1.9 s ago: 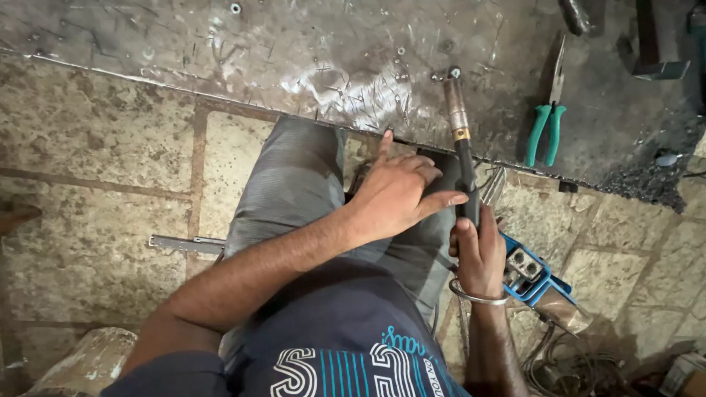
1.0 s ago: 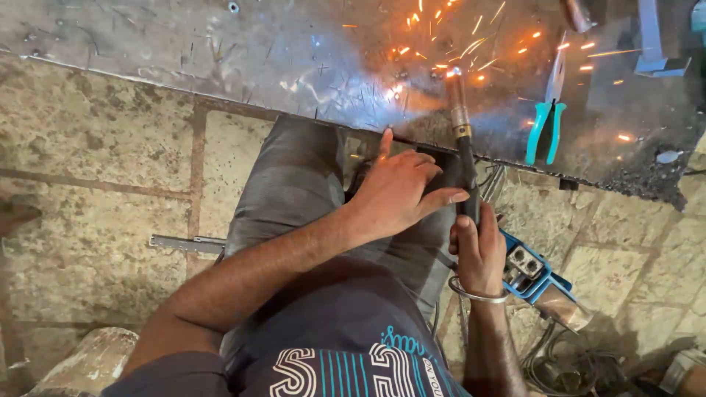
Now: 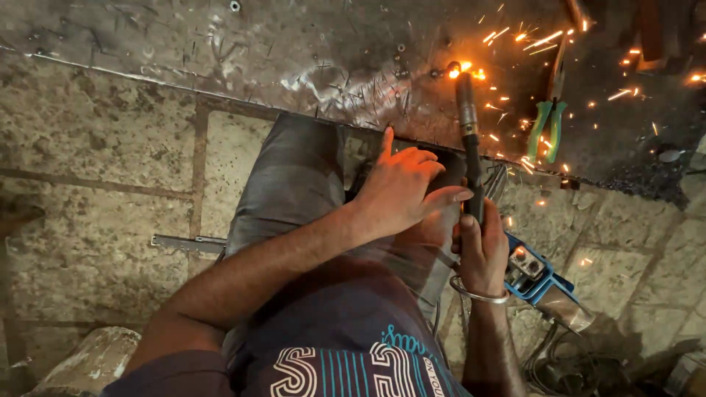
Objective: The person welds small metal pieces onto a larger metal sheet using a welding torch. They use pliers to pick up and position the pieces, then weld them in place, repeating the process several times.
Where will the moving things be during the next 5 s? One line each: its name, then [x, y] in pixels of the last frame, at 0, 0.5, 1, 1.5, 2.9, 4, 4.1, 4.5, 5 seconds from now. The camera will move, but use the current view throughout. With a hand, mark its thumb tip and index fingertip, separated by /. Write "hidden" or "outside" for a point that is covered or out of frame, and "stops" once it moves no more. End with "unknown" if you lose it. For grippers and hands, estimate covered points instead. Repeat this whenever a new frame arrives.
welding torch: [473, 171] [469, 174] [465, 163] [466, 166] [468, 162] [475, 166] [471, 166] [477, 177] [476, 148]
left hand: [460, 201]/[433, 171] [455, 202]/[430, 176] [462, 197]/[434, 177] [468, 205]/[451, 204] [468, 201]/[451, 204] [463, 201]/[444, 202] [460, 201]/[443, 200] [456, 203]/[439, 198] [453, 207]/[437, 199]
right hand: [467, 212]/[466, 195] [465, 215]/[467, 202] [466, 206]/[460, 203] [468, 209]/[464, 211] [468, 202]/[459, 199] [475, 207]/[468, 202] [471, 207]/[467, 197] [473, 214]/[468, 208] [476, 189]/[477, 179]

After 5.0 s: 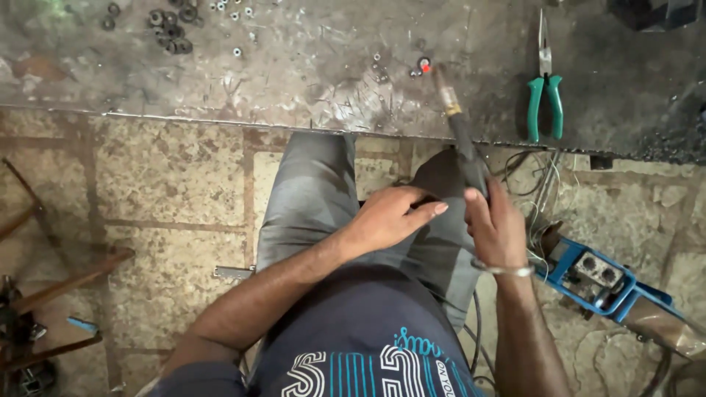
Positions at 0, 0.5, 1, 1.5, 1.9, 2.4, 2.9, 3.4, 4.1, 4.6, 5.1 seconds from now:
welding torch: [466, 149] [465, 148] [477, 146] [467, 134] [474, 121] [455, 167] stops
left hand: [444, 209]/[434, 204] [433, 205]/[426, 202] [428, 206]/[423, 201] [429, 206]/[418, 209] [428, 206]/[421, 205] [449, 204]/[434, 174] [441, 200]/[429, 206] [439, 200]/[428, 207] [440, 197]/[440, 197] [444, 200]/[436, 203] [443, 201]/[443, 202]
right hand: [470, 188]/[476, 179] [469, 184]/[475, 172] [477, 185]/[483, 172] [469, 173]/[472, 163] [472, 160]/[478, 151] [459, 206]/[468, 195] [449, 205]/[462, 193] [448, 204]/[461, 194] [450, 205]/[472, 191] [450, 205]/[466, 194] [451, 205]/[465, 197]

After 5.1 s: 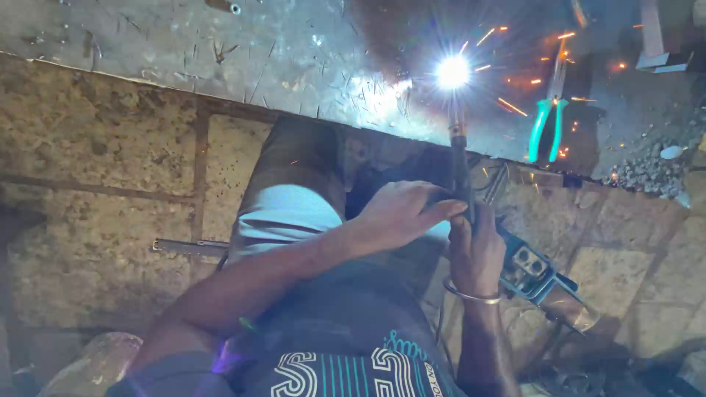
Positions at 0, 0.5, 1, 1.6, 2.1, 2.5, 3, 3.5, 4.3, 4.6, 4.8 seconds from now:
welding torch: [460, 172] [456, 172] [462, 173] [468, 173] [470, 174] [530, 193] [593, 256] [578, 226] [672, 253] stops
green-handled needle-nose pliers: [553, 100] [553, 100] [553, 100] [553, 100] [553, 100] [553, 100] [553, 100] [553, 100] [552, 145] [460, 151] [440, 148]
left hand: [460, 209]/[452, 207] [456, 208]/[434, 215] [461, 210]/[449, 208] [460, 207]/[448, 211] [458, 204]/[450, 203] [458, 208]/[448, 201] [407, 184]/[399, 174] [398, 159]/[382, 152] [310, 13]/outside stops
right hand: [460, 212]/[468, 203] [456, 210]/[469, 196] [460, 211]/[467, 200] [459, 209]/[465, 203] [456, 207]/[463, 198] [495, 218]/[490, 200] [530, 252]/[505, 248] [531, 219]/[508, 224] [521, 153]/[507, 161] [434, 175]/[425, 174] [421, 170]/[416, 180]

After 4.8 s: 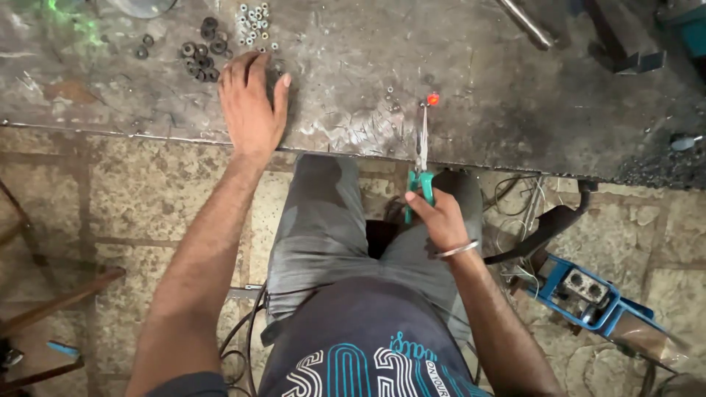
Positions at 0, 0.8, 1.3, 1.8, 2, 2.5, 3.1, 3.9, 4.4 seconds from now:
green-handled needle-nose pliers: [421, 171] [464, 149] [468, 150] [522, 122] [461, 165] [446, 149] [451, 155] [451, 156] [467, 120]
small nut-and-washer piece: [432, 99] [435, 96] [436, 96] [437, 95] [437, 95] [434, 90] [435, 94] [432, 92] [440, 51]
right hand: [410, 195]/[411, 206] [463, 173]/[474, 186] [465, 167]/[477, 176] [515, 145]/[518, 161] [457, 187]/[451, 194] [435, 169]/[435, 180] [446, 175]/[440, 179] [445, 175]/[440, 179] [463, 140]/[455, 142]

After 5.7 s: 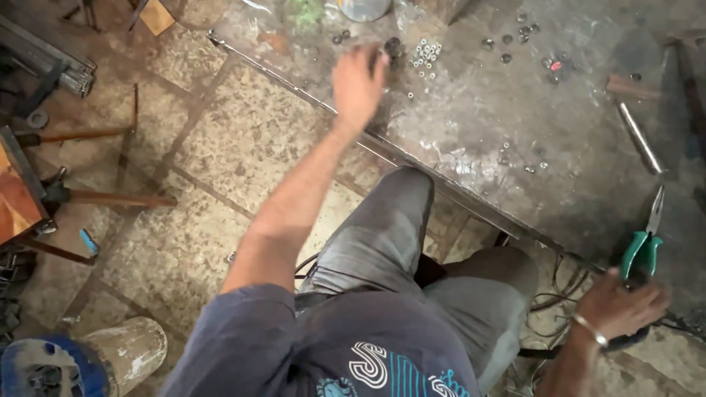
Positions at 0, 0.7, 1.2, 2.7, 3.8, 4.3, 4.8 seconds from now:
dark metal washer: hidden [378, 38] [513, 251] [459, 155] [559, 168] stops
left hand: [385, 58]/[375, 46] [381, 38]/[379, 34] [512, 256]/[507, 252] [458, 167]/[458, 148] [562, 165]/[562, 143] [567, 179]/[568, 159] [565, 183]/[569, 161]
right hand: [618, 284]/[640, 284] [549, 287]/[566, 284] [522, 257]/[520, 251] [474, 118]/[482, 115] [542, 216]/[575, 194] [533, 232]/[550, 213] [528, 244]/[529, 239]

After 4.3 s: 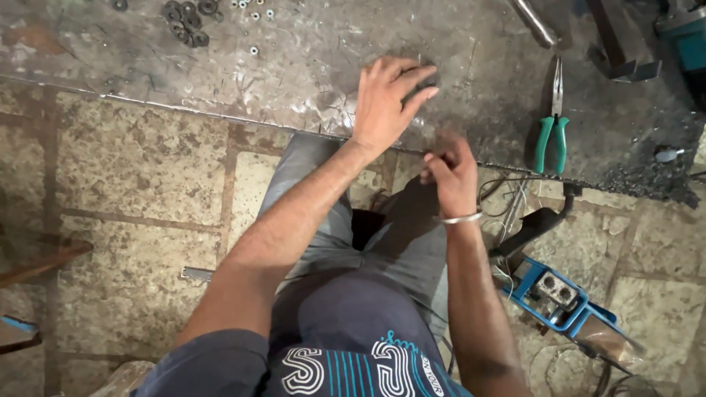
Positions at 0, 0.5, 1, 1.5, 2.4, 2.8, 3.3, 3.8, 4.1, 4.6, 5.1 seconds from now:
small silver nut: hidden hidden hidden hidden [428, 158] [449, 134] [440, 80] [432, 78] stops
right hand: [428, 157]/[437, 130] [428, 172]/[428, 166] [425, 173]/[425, 167] [433, 172]/[432, 163] [433, 162]/[432, 153] [450, 139]/[452, 131] [442, 83]/[448, 75] [434, 77]/[443, 73] [434, 82]/[440, 79] [437, 78]/[440, 71] [436, 72]/[446, 66]

